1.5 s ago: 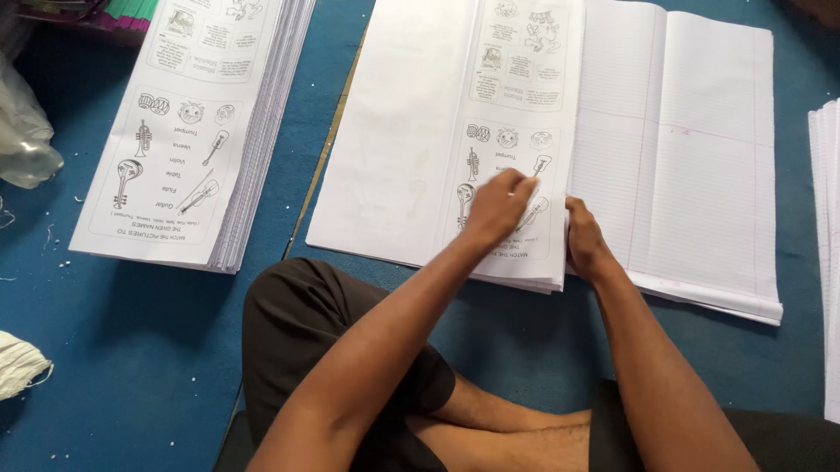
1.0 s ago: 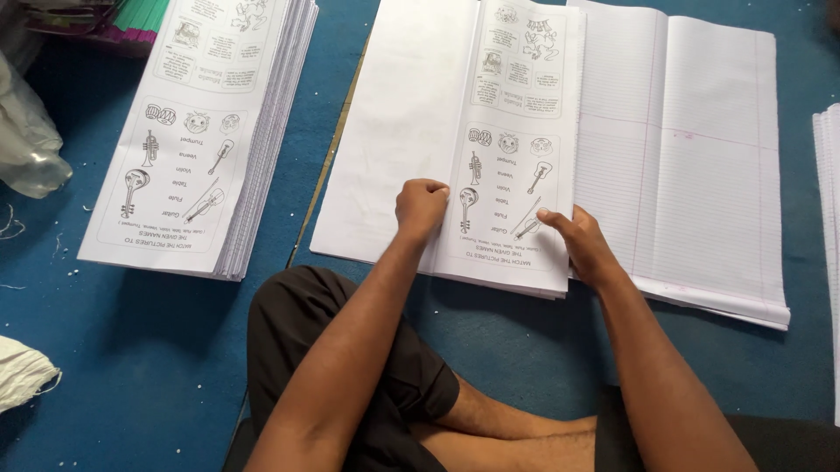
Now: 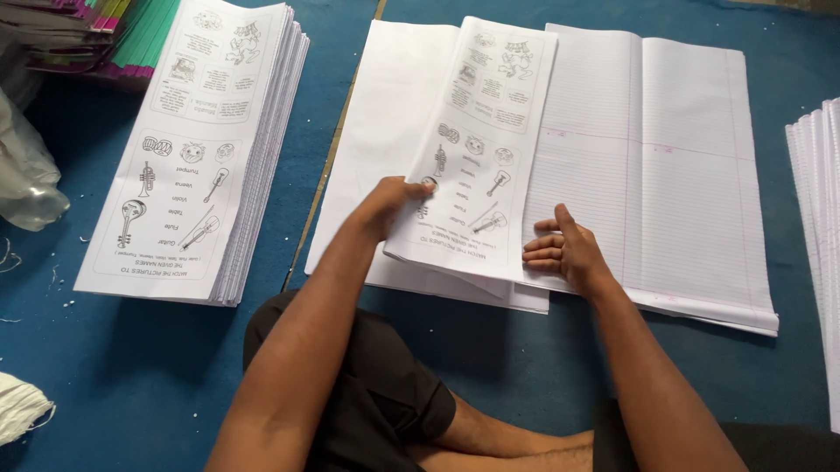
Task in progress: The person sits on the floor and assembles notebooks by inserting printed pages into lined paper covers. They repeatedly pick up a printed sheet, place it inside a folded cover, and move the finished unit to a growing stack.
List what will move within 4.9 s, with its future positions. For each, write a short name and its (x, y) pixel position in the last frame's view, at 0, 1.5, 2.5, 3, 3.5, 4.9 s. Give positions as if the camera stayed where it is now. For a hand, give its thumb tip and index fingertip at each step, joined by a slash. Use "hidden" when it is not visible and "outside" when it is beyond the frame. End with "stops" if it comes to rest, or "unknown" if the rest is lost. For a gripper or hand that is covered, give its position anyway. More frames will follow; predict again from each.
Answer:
folded booklet with printed instrument pictures: (478, 151) (473, 138) (497, 82) (499, 62) (504, 60) (293, 55)
left hand: (433, 188)/(429, 196) (425, 191)/(436, 196) (429, 91)/(438, 83) (421, 94)/(428, 97) (428, 137)/(436, 139) (237, 106)/(239, 106)
right hand: (563, 206)/(538, 229) (525, 236)/(524, 210) (536, 150)/(541, 119) (549, 102)/(554, 61) (533, 147)/(532, 120) (349, 139)/(356, 113)

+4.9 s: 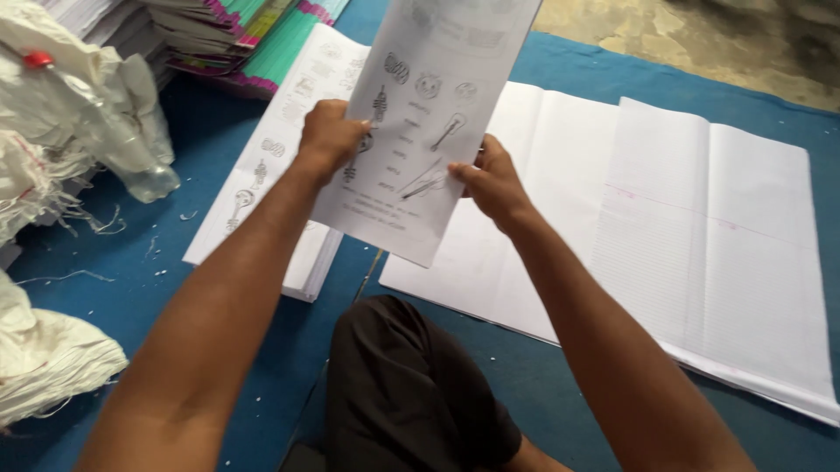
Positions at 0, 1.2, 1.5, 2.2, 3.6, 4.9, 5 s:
folded booklet with printed instrument pictures: (423, 92) (301, 148) (303, 148) (307, 146) (334, 158) stops
bunch of lined paper sheets: (703, 233) (703, 233) (703, 233) (703, 233) (703, 233) (718, 228) (720, 229)
left hand: (367, 124)/(366, 125) (247, 187)/(239, 183) (249, 189)/(233, 164) (256, 190)/(241, 173) (573, 291)/(573, 282) (584, 291)/(582, 290) (587, 288)/(584, 291)
right hand: (453, 164)/(460, 144) (317, 211)/(342, 192) (321, 212)/(347, 204) (327, 204)/(349, 214) (591, 324)/(601, 315) (618, 294)/(622, 303) (617, 294)/(624, 304)

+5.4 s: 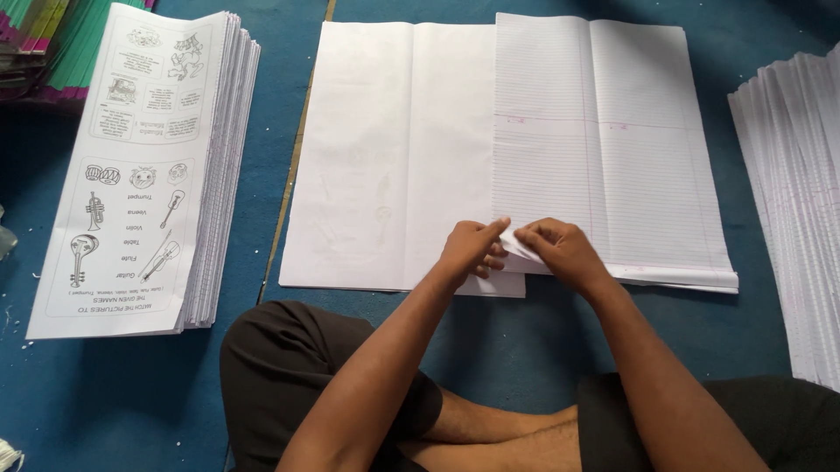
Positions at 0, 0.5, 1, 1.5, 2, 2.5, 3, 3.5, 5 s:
bunch of lined paper sheets: (600, 142) (595, 144) (591, 147) (576, 151) (580, 149) (578, 149) (573, 152) (572, 150) (571, 158)
left hand: (504, 220)/(499, 246) (506, 236)/(499, 246) stops
right hand: (521, 236)/(522, 243) (578, 259)/(615, 259) (633, 251)/(647, 246) outside outside outside outside outside (720, 162)/(718, 152)

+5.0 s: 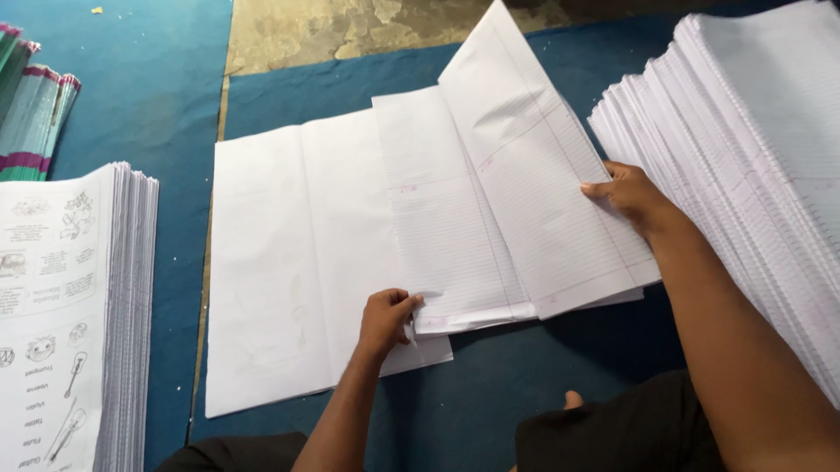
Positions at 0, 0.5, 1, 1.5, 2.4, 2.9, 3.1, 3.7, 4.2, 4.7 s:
left hand: (419, 297)/(416, 306) (418, 297)/(415, 306) (416, 296)/(413, 304) (418, 296)/(414, 303) (416, 297)/(412, 304) (416, 298)/(413, 305) (416, 297)/(413, 305) (488, 243)/(484, 253) (511, 243)/(511, 253) (507, 270)/(502, 264)
right hand: (581, 186)/(580, 176) (586, 196)/(587, 188) (591, 200)/(597, 189) (595, 205)/(601, 196) (593, 212)/(600, 204) (592, 213)/(603, 203) (599, 208)/(608, 206) (489, 207)/(527, 231) (584, 208)/(601, 198) (607, 228)/(626, 223)

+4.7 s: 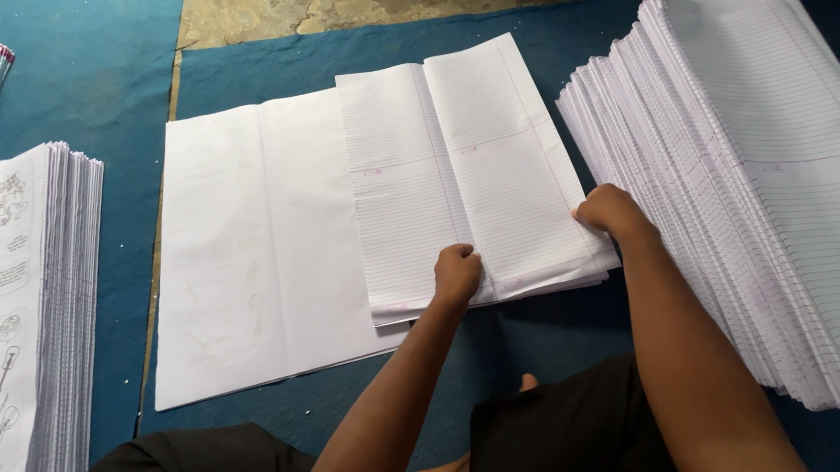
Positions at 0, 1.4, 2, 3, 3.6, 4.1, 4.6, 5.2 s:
bunch of lined paper sheets: (459, 177) (476, 176) (468, 177) (369, 201) (348, 209) (347, 210) stops
sheet printed with instrument pictures: (272, 236) (272, 236) (272, 236) (272, 236) (269, 226) (268, 227) (268, 227) (235, 240)
left hand: (474, 255)/(470, 249) (443, 255)/(444, 251) (431, 260)/(433, 256) (231, 292)/(233, 292) (188, 318)/(168, 317) (176, 324)/(173, 320) (179, 321)/(167, 315) (170, 283)/(178, 286)
right hand: (572, 213)/(591, 208) (502, 226)/(525, 234) (498, 234)/(506, 240) (409, 257)/(408, 243) (391, 269)/(394, 260) (389, 269)/(392, 260) stops

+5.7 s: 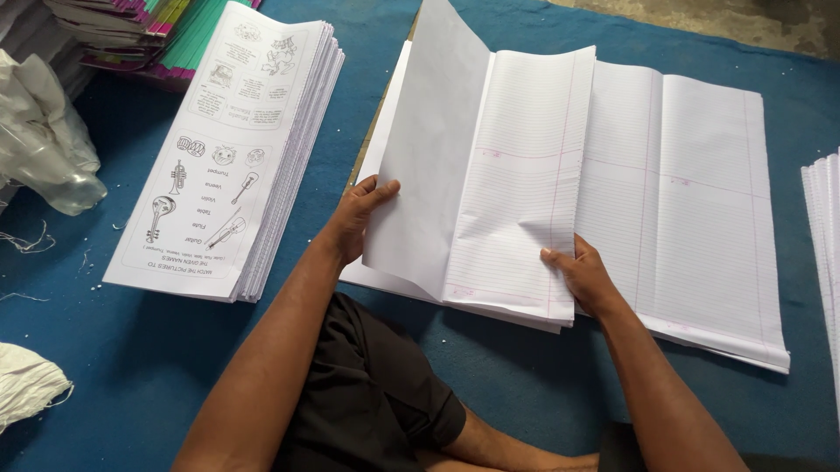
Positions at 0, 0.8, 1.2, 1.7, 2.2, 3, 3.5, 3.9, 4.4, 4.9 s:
bunch of lined paper sheets: (525, 181) (552, 190) (561, 193) hidden hidden hidden hidden hidden hidden hidden
sheet printed with instrument pictures: (440, 168) (507, 158) (511, 173) (527, 175) (520, 175) (523, 176) (505, 154) (474, 174) (475, 165) (492, 165)
left hand: (399, 184)/(405, 183) (511, 204)/(505, 214) (533, 231)/(521, 244) (527, 228)/(528, 246) (451, 229)/(447, 223) (480, 239)/(477, 231) (457, 214)/(462, 208) (432, 230)/(430, 220) (437, 230)/(431, 223) (454, 232)/(451, 227)
right hand: (545, 252)/(544, 240) (542, 254)/(543, 242) (540, 254)/(542, 241) (548, 241)/(542, 242) (541, 250)/(540, 240) (551, 236)/(545, 240) (577, 218)/(542, 241) (565, 229)/(543, 246) (543, 226)/(538, 241) (532, 205)/(524, 213)

